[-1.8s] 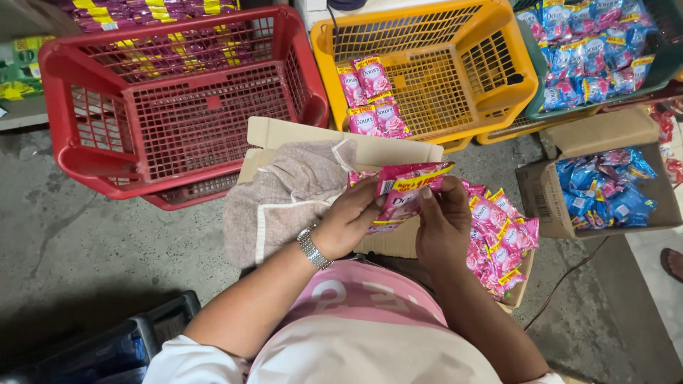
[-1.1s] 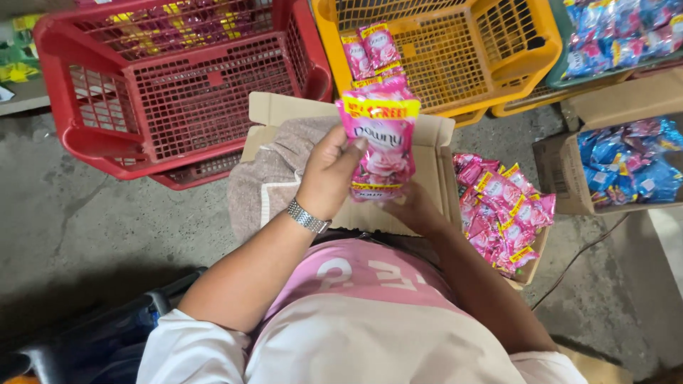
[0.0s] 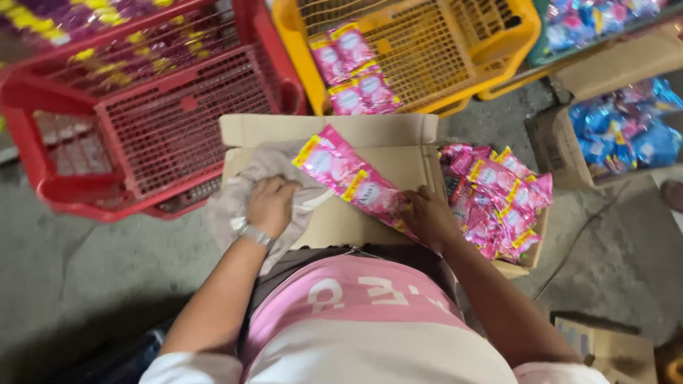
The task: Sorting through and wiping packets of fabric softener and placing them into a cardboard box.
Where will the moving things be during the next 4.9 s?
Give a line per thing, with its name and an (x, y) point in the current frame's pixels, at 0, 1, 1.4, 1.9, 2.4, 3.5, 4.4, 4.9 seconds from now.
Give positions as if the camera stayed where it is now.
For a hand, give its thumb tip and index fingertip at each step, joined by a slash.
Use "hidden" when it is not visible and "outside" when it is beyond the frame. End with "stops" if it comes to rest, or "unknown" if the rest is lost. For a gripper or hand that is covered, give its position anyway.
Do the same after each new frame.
strip of pink Downy sachets: (357, 187) (389, 213) (396, 217) (373, 201) (313, 161) (395, 212) (457, 213) (514, 216)
beige towel: (267, 197) (313, 177) (332, 180) (291, 161) (362, 195) (305, 166) (302, 164) (298, 177)
left hand: (287, 196)/(298, 189) (297, 187)/(309, 170) (339, 208)/(352, 192) (291, 178)/(294, 162) (407, 244)/(409, 229) (329, 190)/(331, 170) (331, 197)/(340, 180) (355, 220)/(356, 171)
right hand: (402, 217)/(402, 196) (365, 223)/(370, 189) (361, 226)/(377, 207) (396, 222)/(402, 185) (428, 235)/(437, 212) (421, 237)/(446, 226) (537, 233)/(538, 230) (607, 206)/(599, 194)

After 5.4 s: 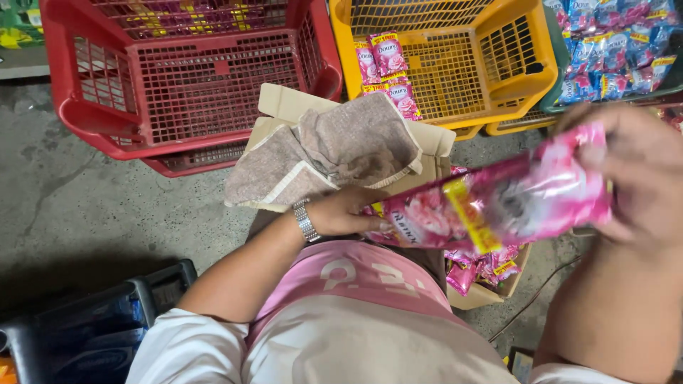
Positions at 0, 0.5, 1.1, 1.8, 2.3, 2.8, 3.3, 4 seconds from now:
strip of pink Downy sachets: (486, 205) (411, 178) (425, 183) (426, 195) (425, 195) (395, 203) (402, 218) (415, 200)
left hand: (382, 225)/(395, 210) (396, 206)/(401, 189) (395, 207)/(394, 200) (396, 214)/(397, 201) (386, 210)/(391, 203) (386, 205)/(396, 203) (384, 206)/(397, 197) (384, 193)/(392, 168)
right hand: (591, 156)/(570, 144) (463, 169)/(441, 153) (437, 186)/(447, 163) (450, 191)/(447, 172) (449, 188)/(450, 173) (411, 220)/(431, 181) (433, 225)/(401, 180) (444, 174)/(436, 158)

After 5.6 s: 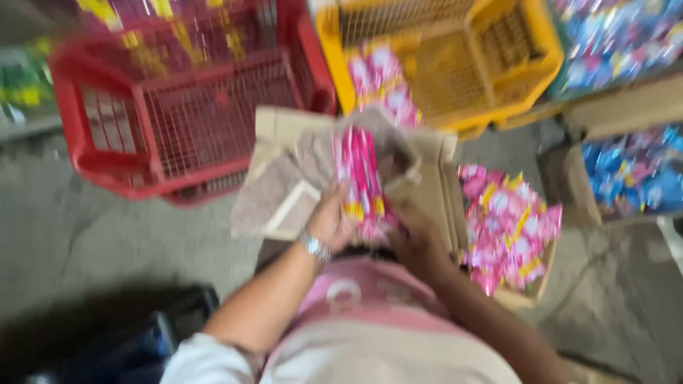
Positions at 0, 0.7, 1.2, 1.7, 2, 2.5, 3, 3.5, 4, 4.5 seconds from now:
strip of pink Downy sachets: (360, 176) (358, 164) (402, 192) (407, 201) (412, 197) (412, 232) (394, 245) (394, 244) (415, 214) (405, 219)
left hand: (355, 196)/(356, 171) (349, 176)/(347, 156) (396, 222)/(390, 185) (401, 226)/(390, 191) (408, 221)/(394, 172) (395, 214)/(398, 168) (386, 215)/(405, 203) (396, 217)/(412, 179) (402, 215)/(403, 175) (402, 227)/(387, 187)
right hand: (380, 223)/(383, 200) (411, 212)/(388, 232) (431, 186)/(405, 170) (402, 216)/(415, 178) (392, 234)/(403, 194) (428, 236)/(412, 205) (391, 243)/(391, 227) (413, 217)/(386, 215) (423, 209)/(399, 209) (410, 213)/(405, 215)

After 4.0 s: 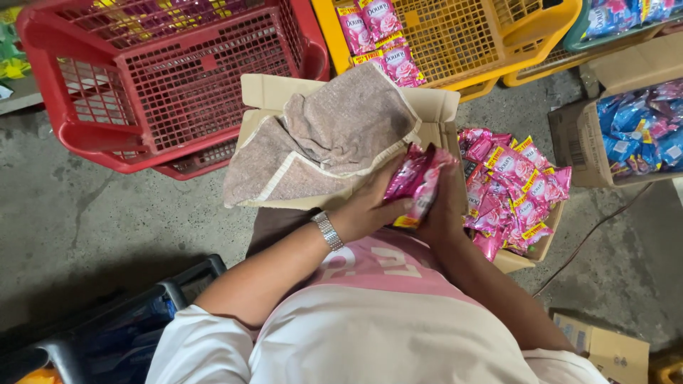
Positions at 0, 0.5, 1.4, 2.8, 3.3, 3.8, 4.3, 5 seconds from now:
strip of pink Downy sachets: (418, 185) (407, 190) (447, 186) (401, 202) (432, 169) (451, 153) (444, 153) (476, 73)
beige towel: (320, 137) (320, 137) (399, 182) (361, 179) (388, 164) (381, 179) (415, 148) (370, 169)
left hand: (402, 187)/(405, 143) (403, 199)/(389, 156) (390, 190)/(404, 169) (364, 154)/(374, 135) (406, 197)/(405, 148) (387, 177)/(392, 146) (403, 190)/(418, 173) (364, 164)/(372, 147)
right hand: (427, 178)/(402, 179) (413, 183)/(408, 186) (458, 181)/(424, 159) (413, 189)/(401, 176) (450, 143)/(434, 141) (473, 143)/(453, 139) (424, 171)/(413, 162) (483, 43)/(471, 52)

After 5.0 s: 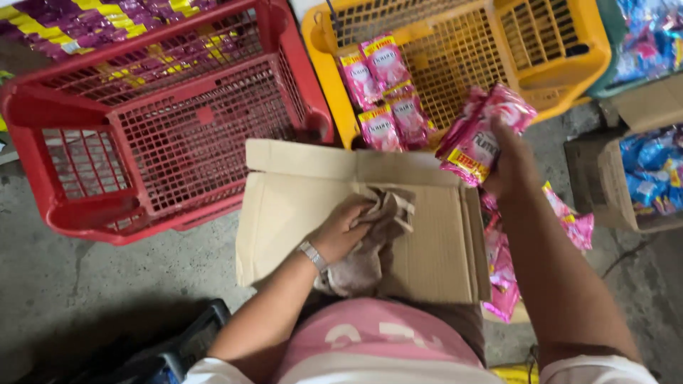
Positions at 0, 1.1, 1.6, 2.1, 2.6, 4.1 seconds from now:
strip of pink Downy sachets: (483, 133) (360, 90) (363, 84) (347, 72) stops
beige towel: (371, 240) (361, 232) (360, 232) (356, 245) (339, 239) (323, 223)
left hand: (367, 224)/(375, 204) (351, 234)/(357, 220) (350, 234)/(358, 219) (340, 238)/(346, 222) (328, 221)/(329, 199) (313, 206)/(314, 189)
right hand: (490, 109)/(478, 111) (349, 102)/(355, 73) (333, 99)/(344, 78) (361, 76)/(363, 66) (445, 231)/(476, 198) (434, 264)/(438, 268)

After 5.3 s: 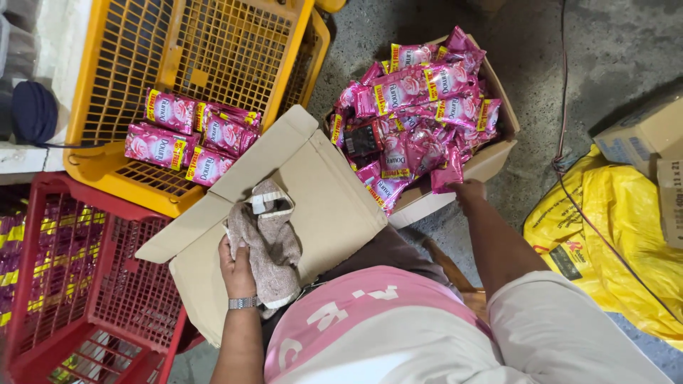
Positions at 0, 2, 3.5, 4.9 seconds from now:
beige towel: (265, 245) (271, 266) (223, 239) (220, 237)
strip of pink Downy sachets: hidden hidden (305, 211) (288, 212)
left hand: (242, 245)/(233, 232) (221, 259)/(209, 251) (228, 245)/(225, 230) (230, 244)/(224, 230)

